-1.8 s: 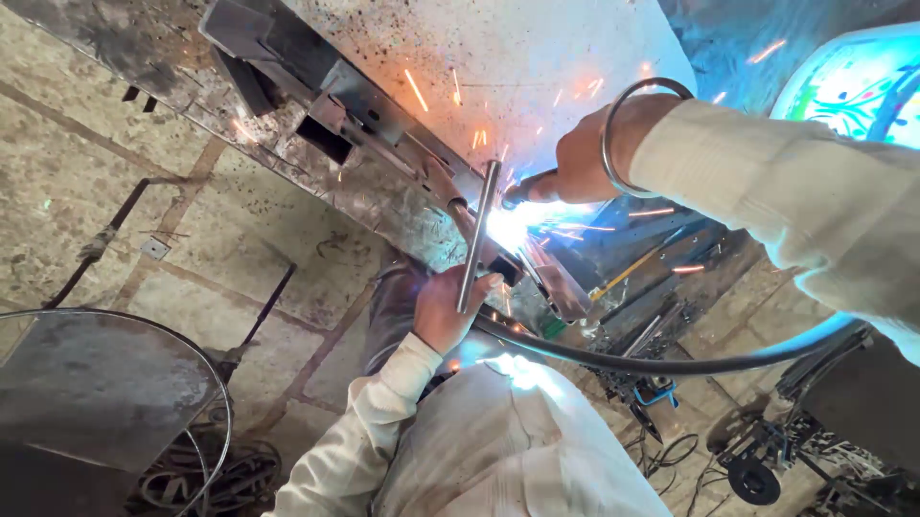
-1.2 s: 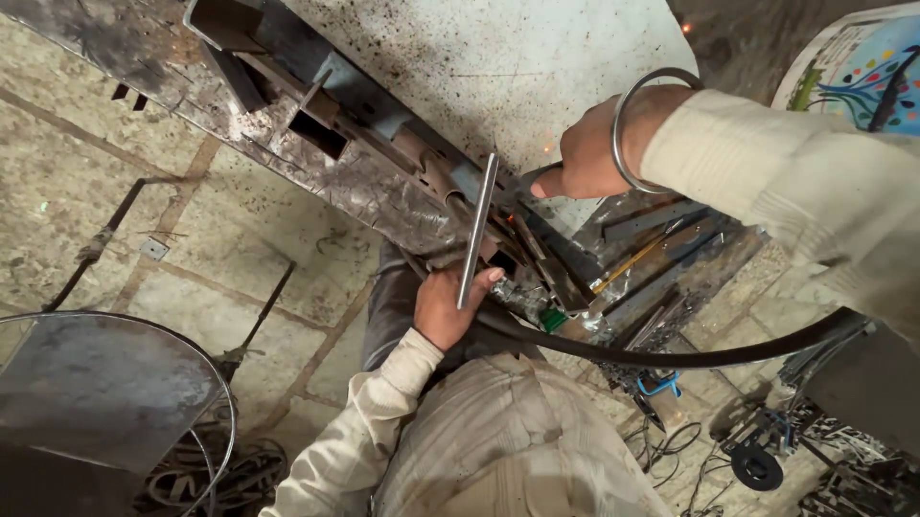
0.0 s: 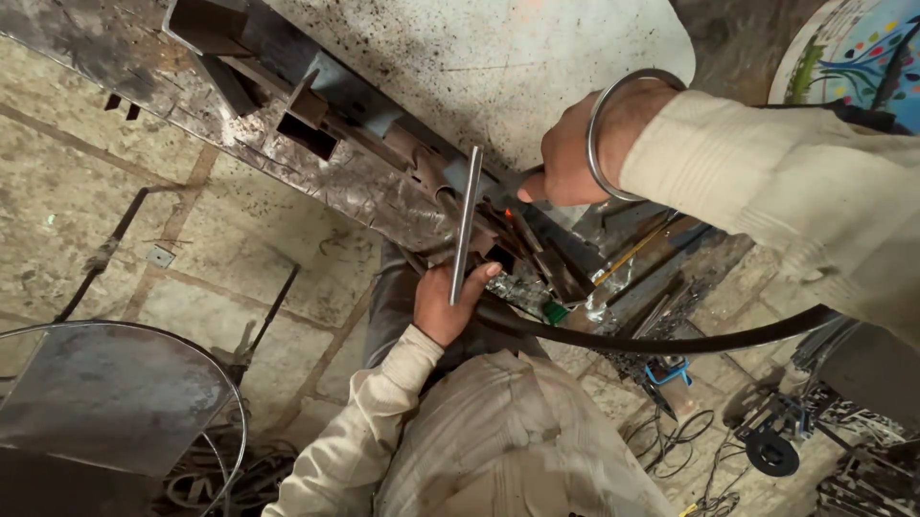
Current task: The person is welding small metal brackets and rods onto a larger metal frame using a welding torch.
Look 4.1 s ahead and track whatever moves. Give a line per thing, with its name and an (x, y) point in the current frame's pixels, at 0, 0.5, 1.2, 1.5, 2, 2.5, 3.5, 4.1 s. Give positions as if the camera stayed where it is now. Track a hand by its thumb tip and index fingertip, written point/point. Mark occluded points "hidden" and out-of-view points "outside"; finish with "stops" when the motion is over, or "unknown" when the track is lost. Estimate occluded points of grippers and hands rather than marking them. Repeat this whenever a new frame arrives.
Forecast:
black welding torch with cable: (535, 181) (518, 190) (547, 171) (547, 173) (559, 166) (576, 162) (618, 168) (635, 182)
left hand: (497, 268)/(468, 294) (492, 273)/(490, 268) (496, 267)/(479, 275) (493, 273)/(478, 267) (495, 270)/(475, 280) (493, 268)/(476, 264) (498, 264)/(485, 267) (494, 264)/(481, 273)
right hand: (509, 201)/(582, 192) (491, 203)/(571, 186) (540, 185)/(601, 181) (539, 181)/(599, 173) (547, 173)/(627, 173) (563, 172)/(656, 175) (613, 169)/(691, 186) (637, 184)/(669, 206)

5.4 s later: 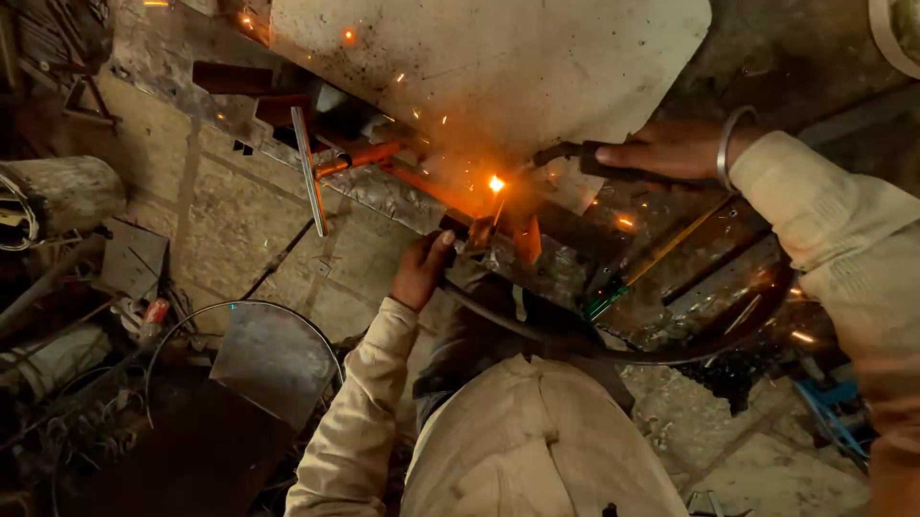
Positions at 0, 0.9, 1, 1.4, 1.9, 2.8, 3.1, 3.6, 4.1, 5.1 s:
black welding torch with cable: (604, 159) (615, 172) (616, 174) (616, 184) (620, 198) (619, 210) (619, 210) (619, 214) (616, 212) (616, 222)
right hand: (596, 157)/(639, 177) (614, 166)/(652, 203) (616, 170)/(664, 205) (616, 186)/(662, 214) (620, 203)/(650, 225) (622, 214)/(640, 234) (621, 218)/(637, 234) (624, 222)/(625, 231) (621, 219)/(655, 241) (618, 234)/(640, 249)

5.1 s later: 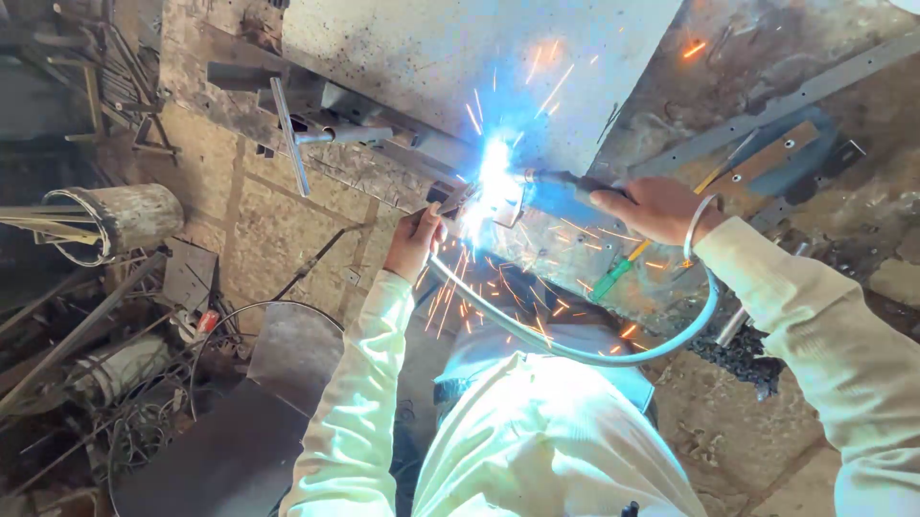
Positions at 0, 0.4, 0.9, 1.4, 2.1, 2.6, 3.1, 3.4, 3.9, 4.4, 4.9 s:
black welding torch with cable: (598, 191) (596, 191) (598, 193) (595, 194) (597, 199) (621, 189) (613, 380) (502, 327) (499, 272) (509, 268) (507, 268)
left hand: (435, 207)/(439, 236) (434, 209)/(439, 235) (435, 208)/(449, 226) (433, 207)/(441, 227) (436, 209)/(439, 236) (436, 213)/(443, 241) (392, 264)/(391, 260) (454, 262)/(448, 234) (492, 265)/(461, 222) (495, 276)/(467, 227) (492, 280)/(463, 227)
right hand: (598, 200)/(627, 219) (597, 198)/(610, 211) (600, 200)/(624, 219) (597, 203)/(621, 222) (595, 207)/(618, 221) (628, 200)/(630, 225) (649, 398)/(603, 363) (515, 330)/(499, 330) (495, 296)/(501, 285) (511, 280)/(501, 279) (505, 280)/(498, 283)

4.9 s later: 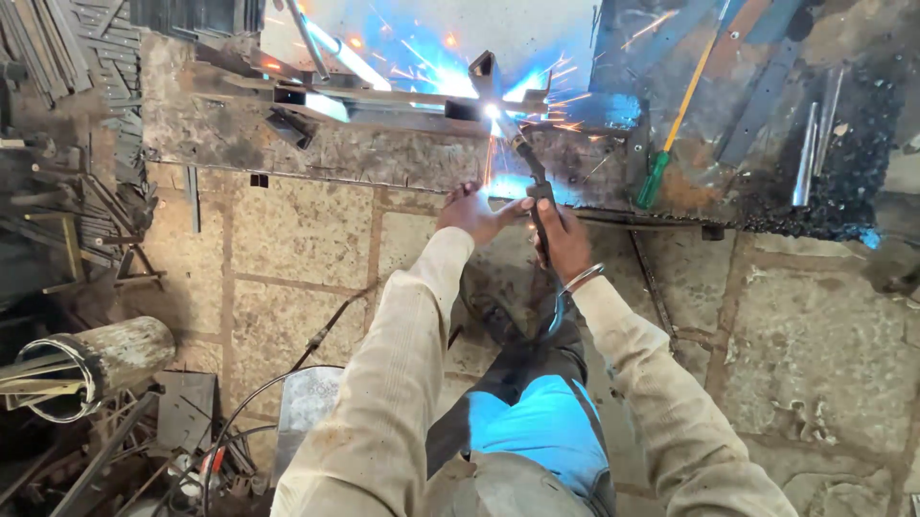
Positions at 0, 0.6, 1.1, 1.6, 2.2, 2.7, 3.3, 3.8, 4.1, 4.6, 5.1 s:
black welding torch with cable: (542, 194) (539, 196) (542, 197) (541, 199) (541, 198) (620, 300) (653, 218) (712, 218) outside outside outside
left hand: (530, 209)/(479, 183) (528, 207)/(482, 179) (528, 204)/(500, 192) (528, 209)/(493, 189) (525, 206)/(498, 199) (478, 261)/(453, 230) (414, 371)/(397, 354) (420, 356)/(408, 332) (401, 345)/(392, 319) (376, 308)/(371, 287) (240, 183)/(216, 123)
right hand: (545, 203)/(536, 221) (546, 205)/(531, 216) (546, 206)/(529, 221) (547, 205)/(532, 226) (545, 205)/(527, 218) (656, 323)/(582, 316) (642, 215)/(649, 233) (715, 275)/(678, 254) outside outside outside

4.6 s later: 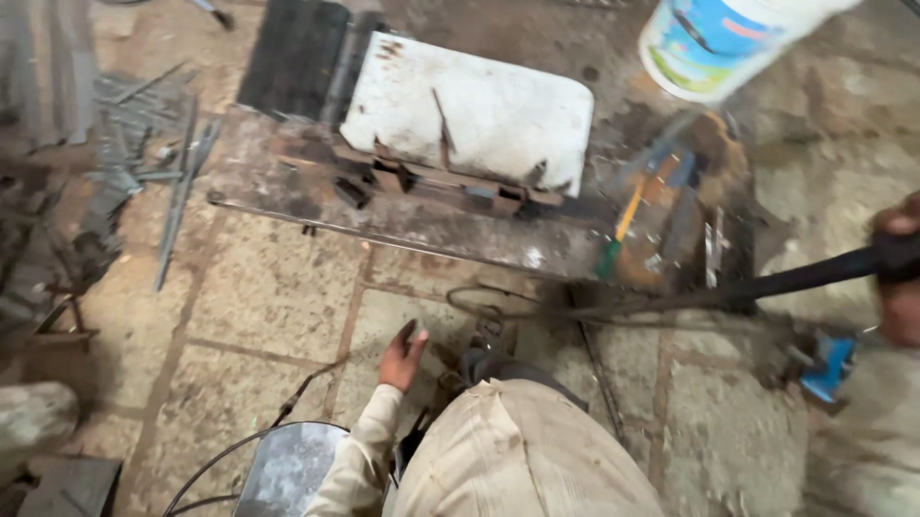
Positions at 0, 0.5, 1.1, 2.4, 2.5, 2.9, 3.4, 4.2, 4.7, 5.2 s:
black welding torch with cable: (891, 258) (480, 94) (291, 87) (331, 75) stops
short shiny steel rod: (710, 256) (710, 256) (710, 256) (710, 256) (695, 260) (631, 215) (384, 190) (231, 208) (318, 32) hidden
small dark metal bracket: (352, 191) (352, 191) (352, 191) (352, 191) (352, 191) (352, 191) (352, 191) (352, 191) (347, 201) (342, 211)
left hand: (425, 336)/(412, 323) (471, 183)/(438, 155) (284, 78)/(294, 99) (285, 196)/(274, 194) (289, 189)/(279, 186) (337, 131)/(326, 123) (276, 127)/(279, 122) (251, 218)/(271, 225) (334, 49)/(356, 59) (383, 126)/(395, 131)
right hand: outside/(891, 238) (515, 59)/(489, 65) (535, 193)/(522, 191) (691, 280)/(709, 287) (685, 273)/(690, 282) (615, 224)/(618, 215) (391, 207)/(401, 195) (263, 256)/(276, 253) (324, 186)/(341, 178) (329, 210)/(343, 214)

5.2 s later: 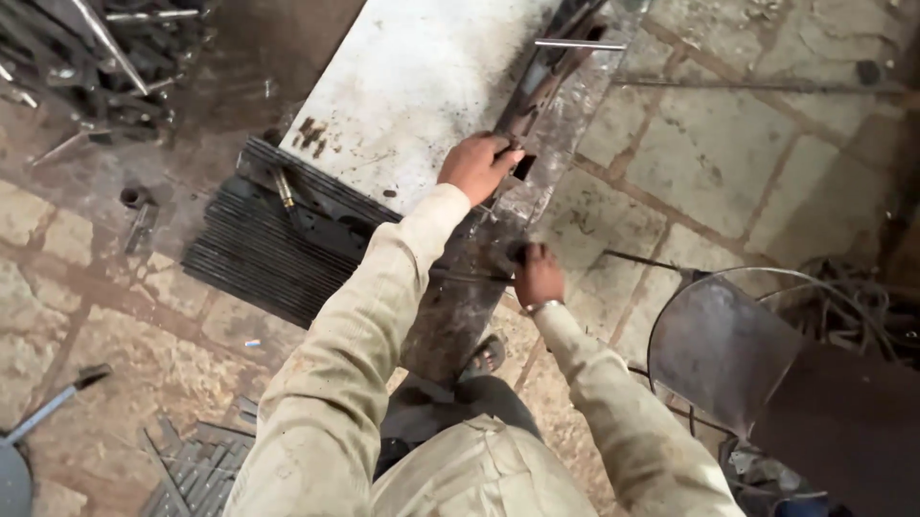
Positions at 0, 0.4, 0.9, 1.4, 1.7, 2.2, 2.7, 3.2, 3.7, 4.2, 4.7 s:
black welding torch with cable: (328, 230) (328, 230) (328, 230) (328, 230) (328, 230) (380, 277) (472, 348) (526, 309) (512, 276) (509, 266) (507, 269)
small dark metal bracket: (520, 254) (567, 335) (547, 160) (526, 157) (536, 168) (529, 168) (533, 164) stops
left hand: (520, 153)/(511, 147) (521, 173)/(510, 161) (503, 173)/(514, 163) (495, 169)/(510, 155) (512, 175)/(506, 167) (521, 185)/(496, 164) (510, 180)/(496, 165) (513, 181)/(500, 156) stops
right hand: (518, 267)/(526, 254) (563, 337)/(572, 327) (542, 171)/(564, 148) (522, 164)/(544, 138) (412, 275)/(424, 247) (357, 272)/(362, 252) (472, 380)/(475, 331) (519, 321)/(525, 313) (508, 274)/(504, 280) (508, 261)/(502, 275) (504, 267)/(493, 298)

